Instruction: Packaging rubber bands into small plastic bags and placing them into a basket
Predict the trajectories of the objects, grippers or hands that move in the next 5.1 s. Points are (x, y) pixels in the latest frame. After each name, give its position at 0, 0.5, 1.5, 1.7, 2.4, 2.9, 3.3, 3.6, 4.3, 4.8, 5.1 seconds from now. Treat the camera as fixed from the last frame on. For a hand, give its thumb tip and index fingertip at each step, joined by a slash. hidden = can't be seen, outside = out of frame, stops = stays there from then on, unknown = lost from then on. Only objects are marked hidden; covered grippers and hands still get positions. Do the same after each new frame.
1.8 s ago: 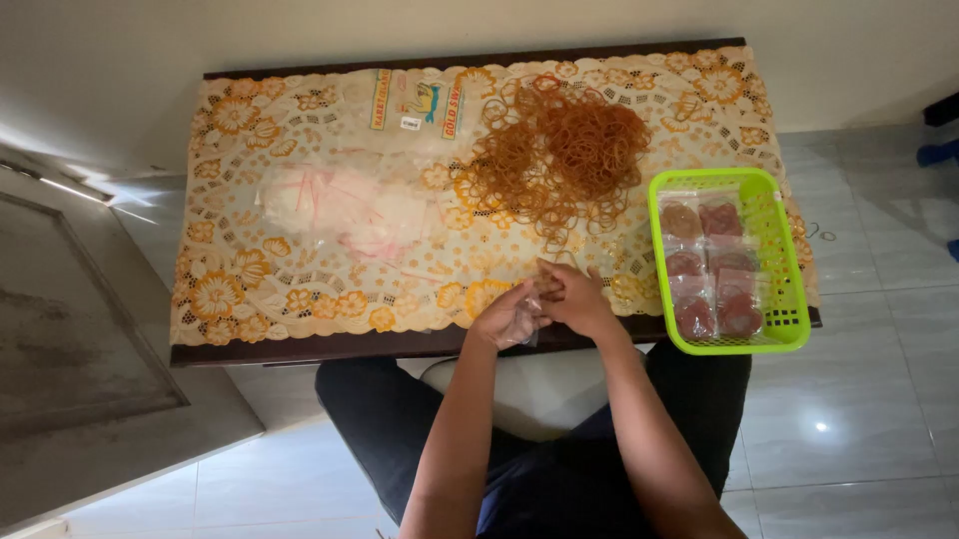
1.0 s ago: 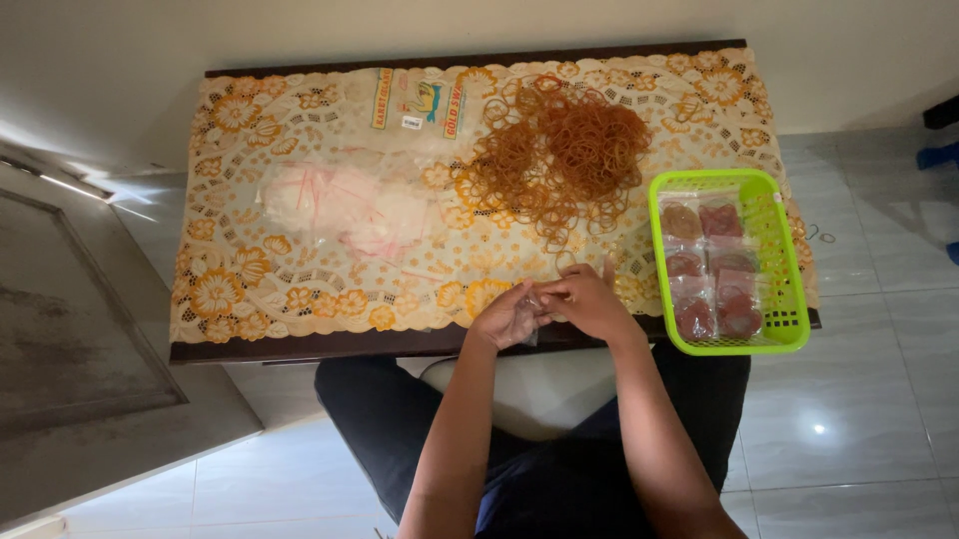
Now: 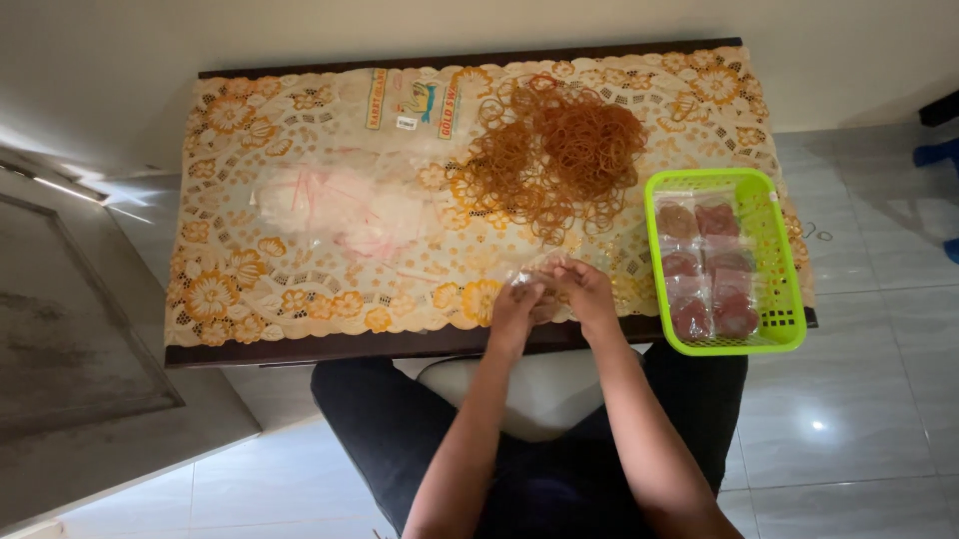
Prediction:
small clear plastic bag: (536, 290) (524, 263) (524, 266) (520, 265) (528, 277) (546, 289) (534, 297) stops
left hand: (544, 284)/(535, 280) (542, 285)/(537, 274) (541, 289)/(537, 288) (534, 287)/(526, 288) (532, 284)/(534, 279) (557, 302)/(560, 297) (525, 296)/(518, 286) (517, 289)/(521, 289) (518, 298)/(513, 301) stops
right hand: (556, 268)/(555, 261) (543, 267)/(536, 261) (568, 273)/(530, 257) (556, 277)/(524, 262) (563, 272)/(530, 264) (592, 264)/(537, 258) (546, 272)/(525, 262) (559, 273)/(514, 286) (552, 285)/(548, 285) stops

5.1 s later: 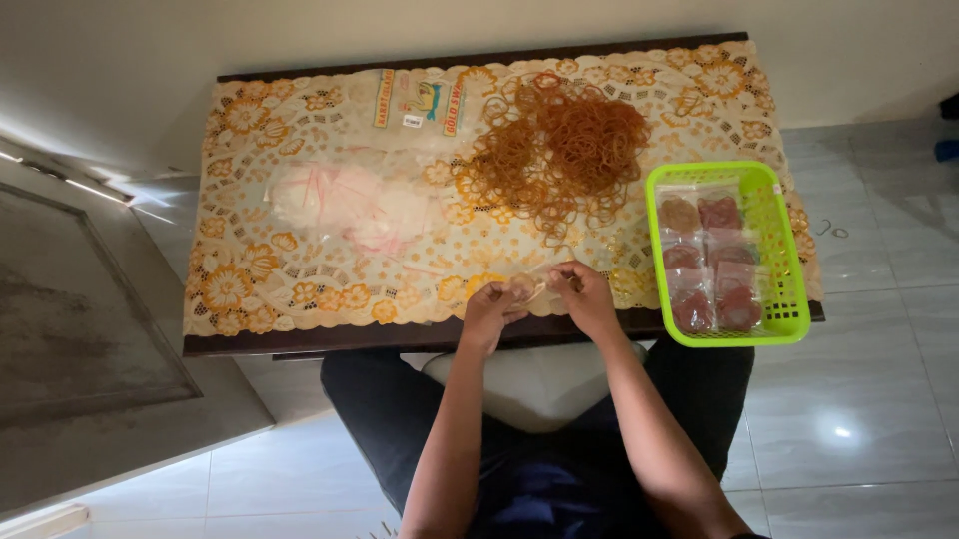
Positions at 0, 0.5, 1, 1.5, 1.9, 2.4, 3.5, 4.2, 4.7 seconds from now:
small clear plastic bag: (533, 293) (534, 294) (542, 309) (541, 304) (530, 269) (502, 239) (500, 225) (499, 222) (492, 236)
left hand: (518, 289)/(512, 293) (516, 288)/(511, 291) (477, 276)/(506, 276) (519, 254)/(541, 295) (521, 223)/(557, 238) (469, 206)/(514, 209) (467, 193)/(508, 200) (475, 188)/(509, 191) (464, 196)/(515, 199)
right hand: (554, 274)/(552, 274) (554, 272)/(551, 269) (549, 284)/(547, 288) (543, 287)/(540, 289) (530, 241)/(526, 242) (521, 183)/(525, 169) (491, 162)/(501, 155) (504, 163)/(518, 155) (531, 162)/(536, 162)

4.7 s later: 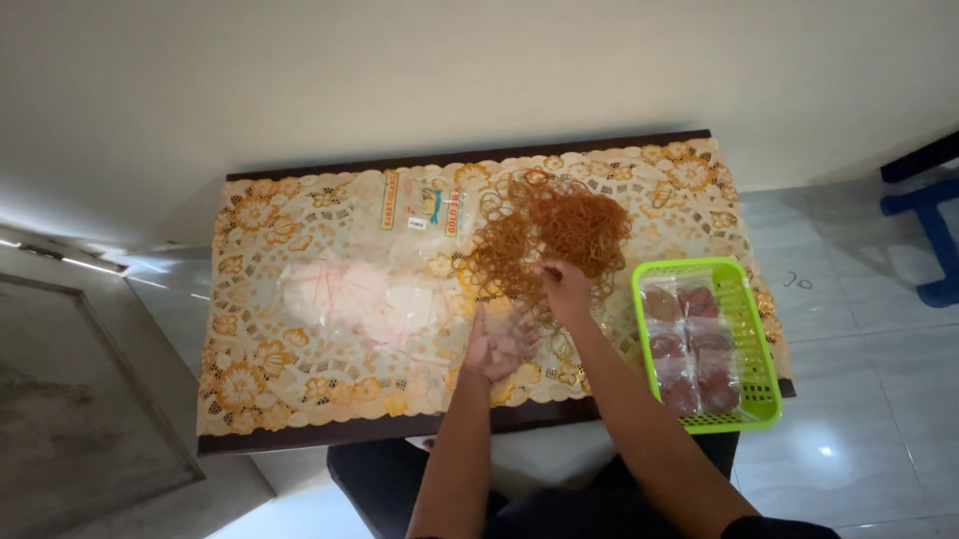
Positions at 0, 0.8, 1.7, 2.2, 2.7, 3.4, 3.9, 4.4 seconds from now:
small clear plastic bag: (506, 340) (495, 367) (514, 370) (510, 367) (516, 391) (527, 444) (528, 449) (533, 459)
small bunch of orange rubber bands: (542, 274) (536, 324) (542, 334) (536, 351) (549, 377) (564, 428) (561, 442) (562, 445)
left hand: (478, 303)/(526, 305) (484, 327)/(514, 329) (509, 336)/(541, 337) (495, 340)/(530, 337) (499, 363)/(532, 357) (503, 414)/(549, 404) (515, 422)/(557, 416) (519, 433)/(562, 426)
right hand: (538, 267)/(542, 264) (537, 326)/(535, 317) (550, 331)/(545, 322) (537, 356)/(536, 342) (552, 378)/(551, 372) (567, 432)/(568, 417) (567, 453)/(564, 440) (572, 448)/(569, 437)

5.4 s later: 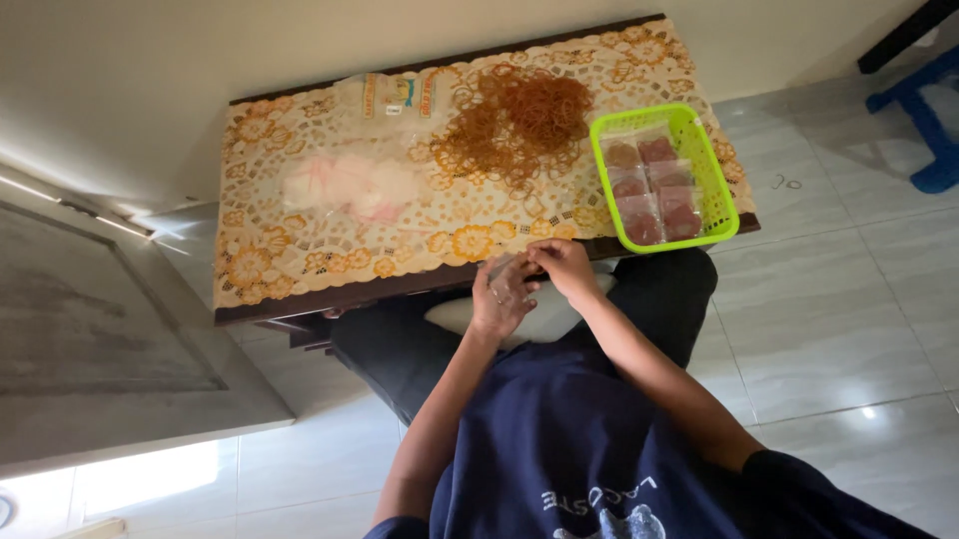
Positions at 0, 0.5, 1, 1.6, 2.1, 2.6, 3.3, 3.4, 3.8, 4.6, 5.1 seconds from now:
small clear plastic bag: (505, 281) (501, 265) (485, 246) (475, 225) (487, 263) (525, 297) (523, 303) (523, 302) (522, 310) (524, 302) (526, 296)
small bunch of orange rubber bands: (526, 259) (523, 247) (521, 220) (516, 233) (522, 255) (525, 270) (523, 283) (523, 283) (521, 290) (526, 277) (525, 273)
left hand: (493, 257)/(528, 257) (478, 239)/(522, 233) (461, 214)/(507, 205) (447, 198)/(494, 189) (458, 222)/(516, 223) (514, 265)/(559, 283) (516, 273)/(548, 294) (518, 270)/(546, 296) (515, 271)/(536, 301) (516, 273)/(553, 291) (517, 272)/(543, 291)
right hand: (528, 250)/(526, 245) (530, 246)/(528, 245) (543, 205)/(540, 203) (527, 229)/(521, 239) (534, 254)/(529, 257) (524, 261)/(528, 260) (520, 280)/(525, 276) (523, 280)/(526, 279) (516, 288)/(521, 287) (528, 266)/(529, 269) (525, 261)/(527, 264)

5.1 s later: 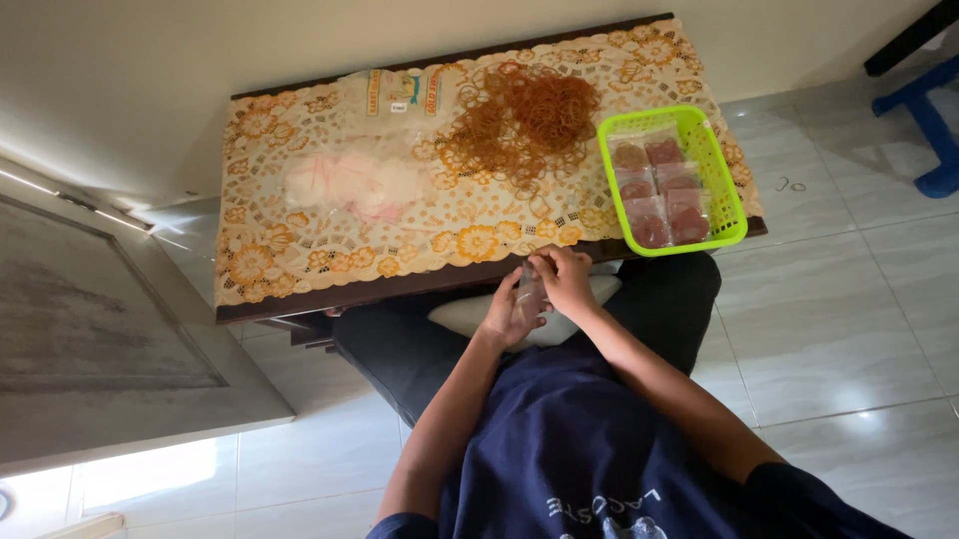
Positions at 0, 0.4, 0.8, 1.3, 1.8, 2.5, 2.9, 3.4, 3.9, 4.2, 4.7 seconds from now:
small clear plastic bag: (529, 290) (512, 229) (513, 258) (515, 266) (526, 267) (528, 271) (523, 252) (511, 258) (522, 258) (520, 255) (514, 256)
left hand: (521, 266)/(546, 286) (500, 202)/(529, 219) (500, 217)/(533, 235) (497, 240)/(544, 245) (519, 242)/(555, 257) (522, 235)/(554, 250) (518, 239)/(529, 229) (525, 245)/(521, 246) stops
right hand: (529, 256)/(531, 259) (511, 192)/(515, 198) (510, 201)/(513, 216) (530, 213)/(533, 215) (536, 259)/(539, 255) (527, 276)/(533, 269) (533, 232)/(534, 227) (522, 246)/(516, 253) (544, 215)/(527, 255) (530, 231)/(523, 239) (520, 227)/(507, 249)

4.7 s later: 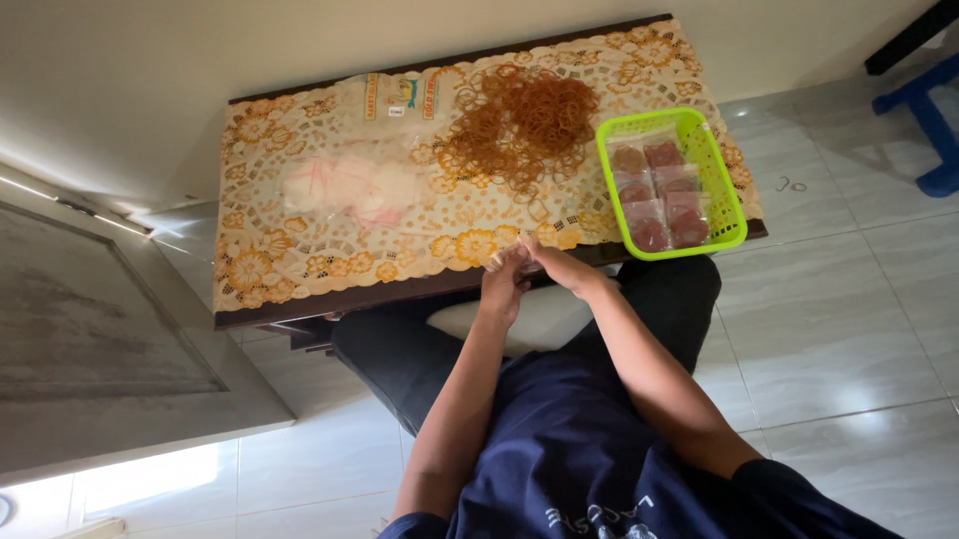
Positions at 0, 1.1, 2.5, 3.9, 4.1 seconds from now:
right hand: (517, 227)/(505, 248) (534, 222)/(523, 260) (537, 223)/(530, 256) (530, 238)/(533, 250) (534, 226)/(532, 227)

